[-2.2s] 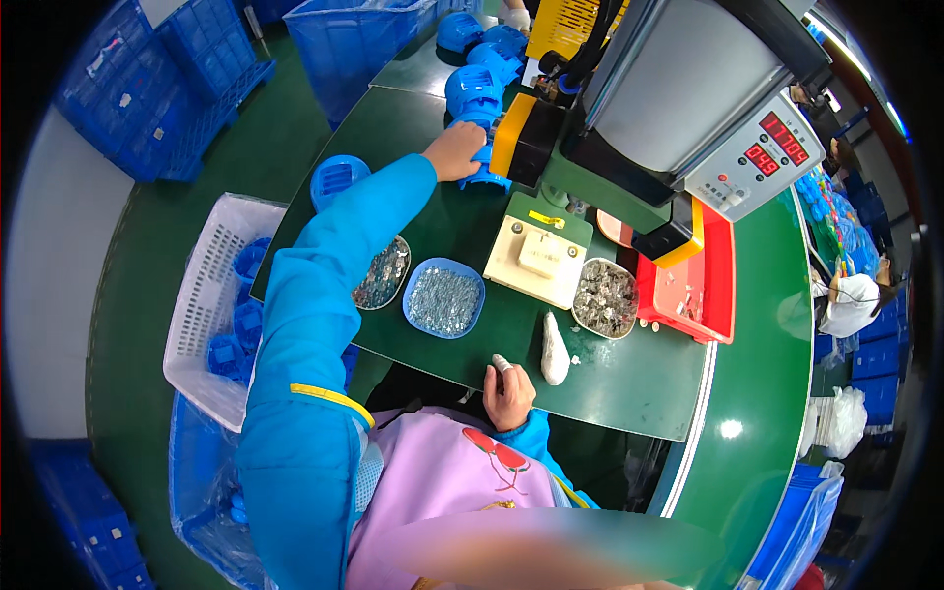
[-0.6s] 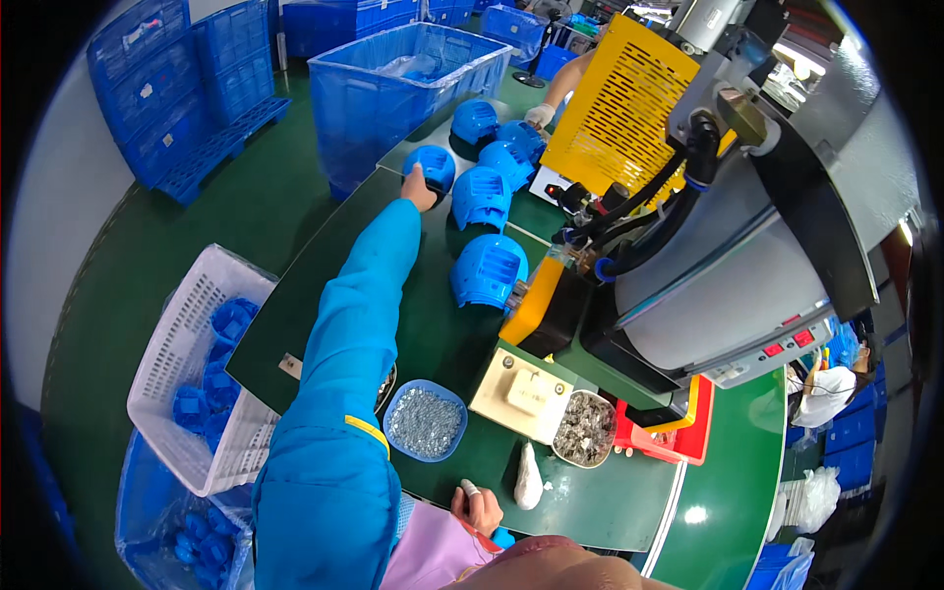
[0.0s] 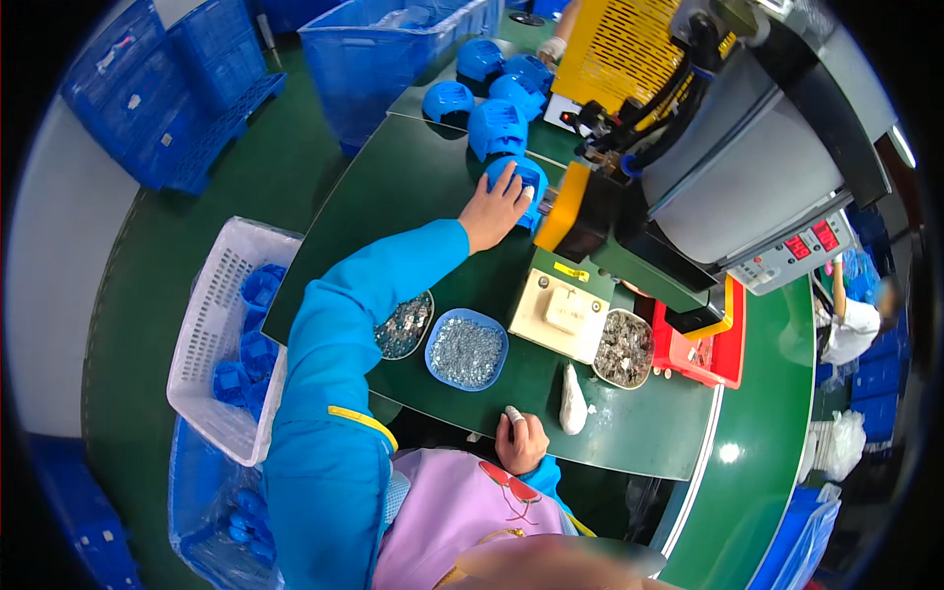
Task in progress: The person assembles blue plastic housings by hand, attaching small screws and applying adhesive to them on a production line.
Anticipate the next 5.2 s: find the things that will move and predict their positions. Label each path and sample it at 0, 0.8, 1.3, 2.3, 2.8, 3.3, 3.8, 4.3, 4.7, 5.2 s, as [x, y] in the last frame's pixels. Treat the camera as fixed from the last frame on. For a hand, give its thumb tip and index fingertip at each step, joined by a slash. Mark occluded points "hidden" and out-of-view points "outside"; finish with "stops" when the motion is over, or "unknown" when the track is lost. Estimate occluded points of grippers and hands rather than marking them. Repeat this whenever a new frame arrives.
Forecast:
blue plastic housing: [518, 189] [450, 136] stops
left hand: [508, 221]/[527, 194] [436, 165]/[444, 125] [448, 202]/[448, 155] [546, 450]/[534, 448] [543, 470]/[531, 468] [542, 455]/[530, 458] [543, 456]/[531, 458] [556, 459]/[549, 455] [548, 466]/[558, 454] [293, 346]/[277, 332]
right hand: [505, 417]/[510, 410] [497, 417]/[507, 411] [494, 419]/[505, 412] [527, 436]/[515, 433] [525, 445]/[516, 442] [473, 403]/[479, 411] [520, 436]/[519, 440] [535, 442]/[521, 439] [513, 416]/[517, 424] [508, 420]/[510, 404]

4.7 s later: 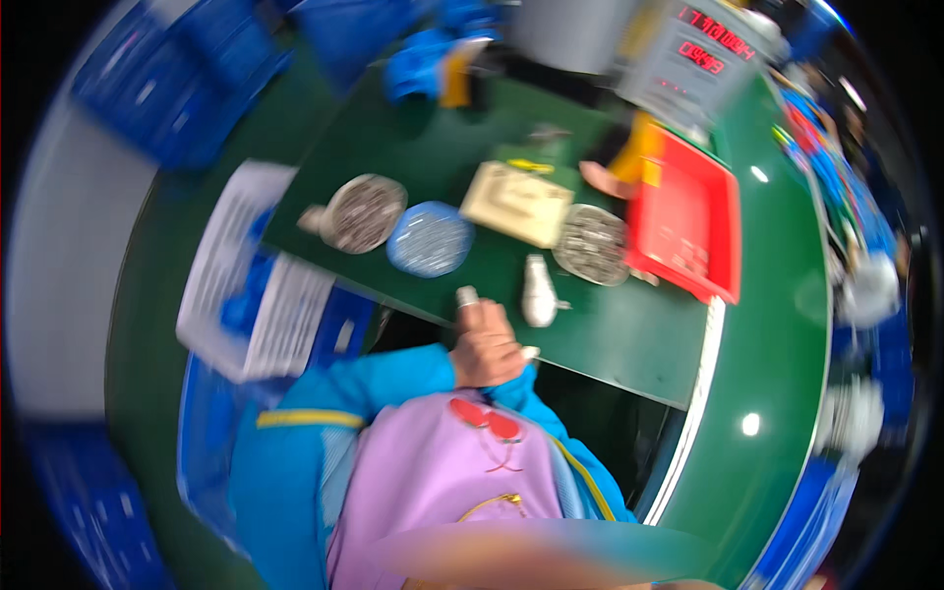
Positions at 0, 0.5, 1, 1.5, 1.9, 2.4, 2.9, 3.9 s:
blue plastic housing: hidden hidden [293, 301] [293, 301] [293, 307] [271, 278] [406, 142] [432, 118]
blue plastic housing: hidden [233, 283] [272, 285] [254, 273] [244, 263] stops
left hand: [517, 365]/[526, 351] [281, 259]/[267, 248] [272, 301]/[258, 297] [258, 294]/[254, 305] [300, 306]/[291, 304] [276, 296]/[273, 296] [386, 153]/[396, 148] [407, 148]/[391, 134]
right hand: [488, 324]/[494, 334] [476, 319]/[476, 300] [478, 318]/[485, 305] [484, 321]/[495, 311] [490, 323]/[500, 316] [482, 324]/[485, 310] [460, 321]/[464, 310] [465, 138]/[488, 125]

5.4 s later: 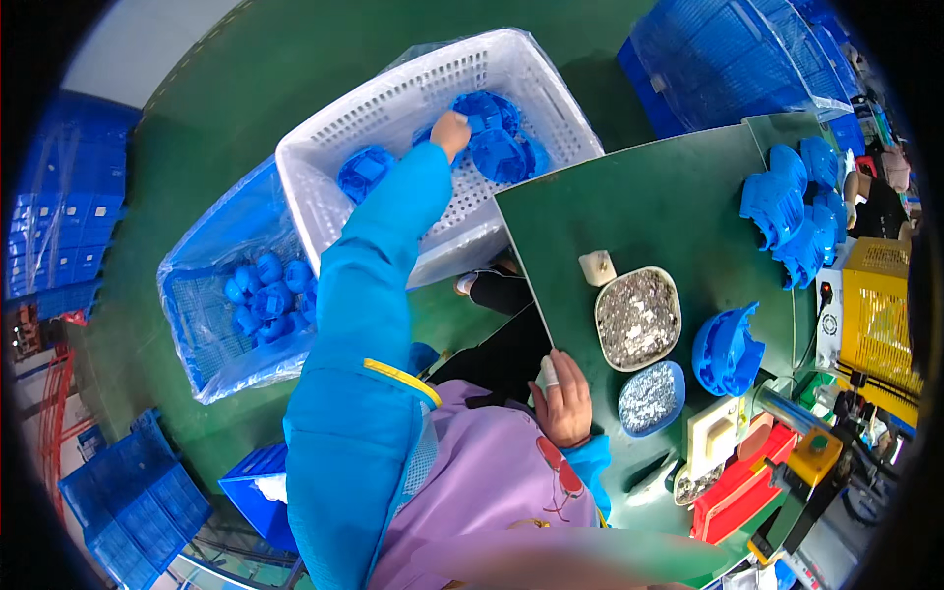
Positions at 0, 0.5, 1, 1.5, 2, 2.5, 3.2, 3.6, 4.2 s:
blue plastic housing: [487, 115] [487, 115] [487, 115] [487, 115] [487, 115] [519, 121] [600, 129] [724, 490] [699, 502]
blue plastic housing: [499, 155] [499, 155] [525, 170] [523, 176] [503, 175] [497, 137] [506, 165] [651, 450] [721, 263]
blue plastic housing: [531, 158] [531, 158] [531, 158] [531, 158] [536, 151] [545, 150] [576, 147] [698, 468] [738, 295]
left hand: [463, 133]/[468, 122] [510, 151]/[521, 143] [533, 173]/[527, 156] [520, 175]/[515, 155] [497, 168]/[501, 150] [478, 125]/[474, 126] [481, 96]/[490, 86] [645, 332]/[657, 313] [709, 206]/[707, 198]
right hand: [537, 384]/[549, 358] [541, 393]/[552, 369] [547, 395]/[550, 367] [534, 389]/[550, 366] [538, 386]/[553, 367] [536, 387]/[549, 368] [548, 395]/[578, 367] [685, 432]/[699, 384] [672, 490]/[688, 453]

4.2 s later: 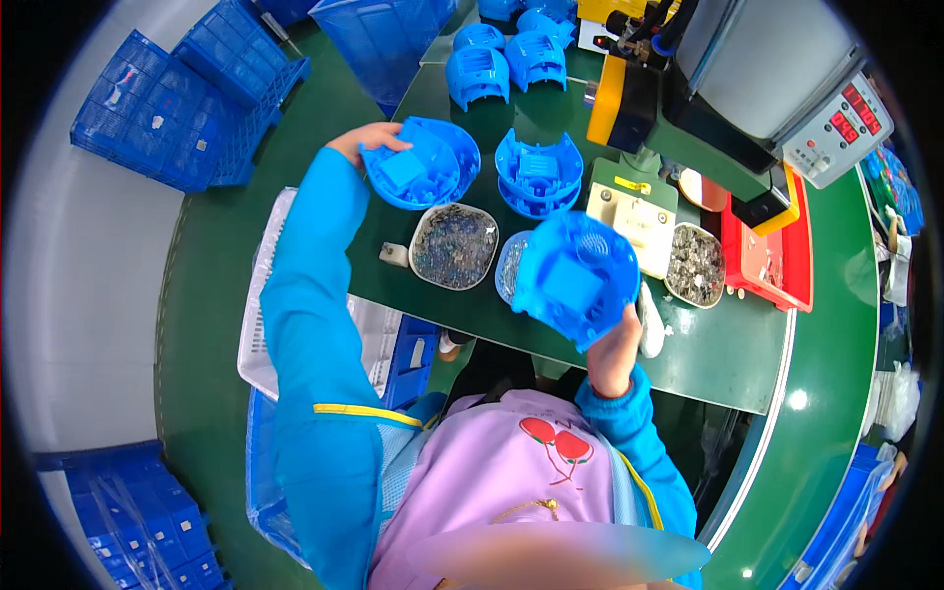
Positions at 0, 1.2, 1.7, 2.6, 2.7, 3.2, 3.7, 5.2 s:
blue plastic housing: [577, 279] [588, 329] [575, 349] [609, 314] [615, 313] [591, 337] [601, 343] [603, 347]
blue plastic housing: [450, 156] [473, 137] stops
left hand: [413, 145]/[424, 139] [539, 355]/[579, 324] [561, 354]/[553, 328] [595, 373]/[605, 350] [596, 385]/[605, 359] [568, 303]/[572, 279] [542, 243]/[542, 241] [550, 287]/[549, 286]
right hand: [631, 302]/[614, 264] [641, 318]/[610, 291] [594, 367]/[622, 326] [597, 360]/[613, 325] [624, 353]/[624, 318] [632, 342]/[625, 315] [666, 344]/[641, 321] [648, 350]/[637, 327]

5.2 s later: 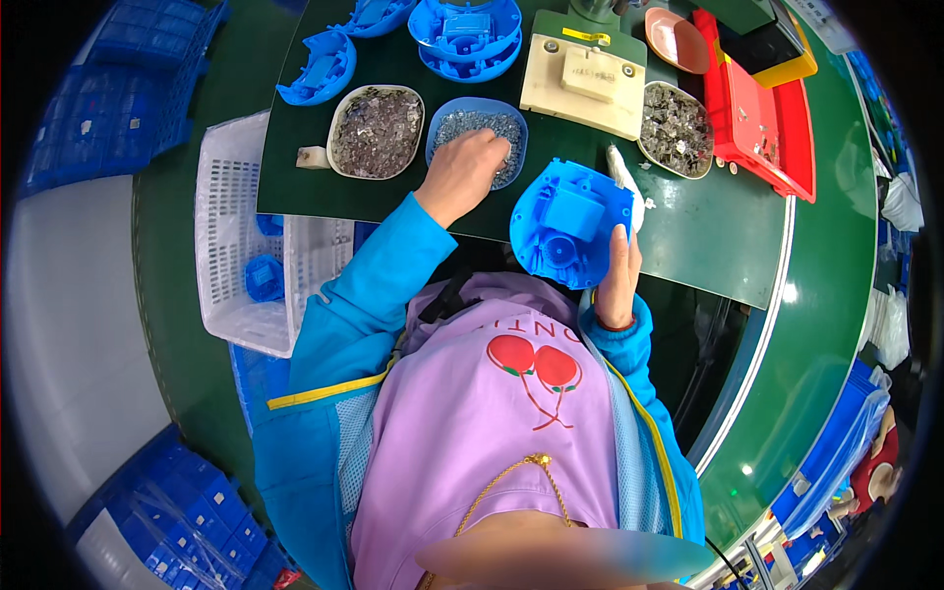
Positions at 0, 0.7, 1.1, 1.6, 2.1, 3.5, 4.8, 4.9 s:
blue plastic housing: [571, 224] [567, 228] [567, 232] [567, 222] [571, 213] [599, 68] stops
left hand: [497, 160]/[496, 158] [525, 174]/[523, 161] [561, 192]/[562, 186] [564, 185]/[559, 172] [582, 177]/[575, 150] outside [478, 9]/[498, 12] [536, 41]/[536, 53]
right hand: [625, 227]/[610, 199] [621, 226]/[601, 202] [603, 231]/[598, 205] [597, 229]/[606, 196] [609, 224]/[607, 193] [770, 86]/[802, 73] [732, 99]/[735, 84] [652, 95]/[646, 106]

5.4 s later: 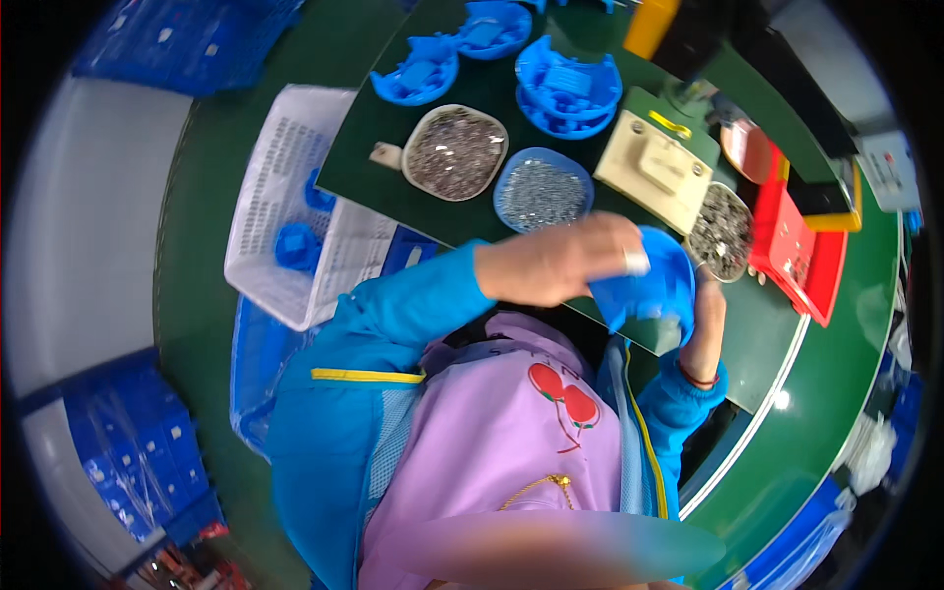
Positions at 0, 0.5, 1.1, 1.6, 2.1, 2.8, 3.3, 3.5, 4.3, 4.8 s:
blue plastic housing: [643, 286] [643, 267] [629, 265] [631, 248] [669, 256] [607, 257] [611, 267] [618, 260] [617, 260] [571, 211]
left hand: [598, 295]/[646, 267] [469, 161]/[464, 148] [471, 159]/[466, 152] [556, 235]/[561, 224] [605, 262]/[598, 250] [581, 259]/[581, 210] [595, 281]/[588, 222] [610, 289]/[593, 212] [609, 283]/[588, 214] [534, 233]/[533, 164]
right hand: [703, 276]/[684, 250] [682, 265]/[685, 241] [666, 261]/[677, 236] [655, 252]/[695, 229] [652, 272]/[731, 268] [671, 291]/[676, 282] [678, 289]/[685, 284] [660, 299]/[675, 296] [637, 325]/[669, 277] [611, 269]/[664, 226]

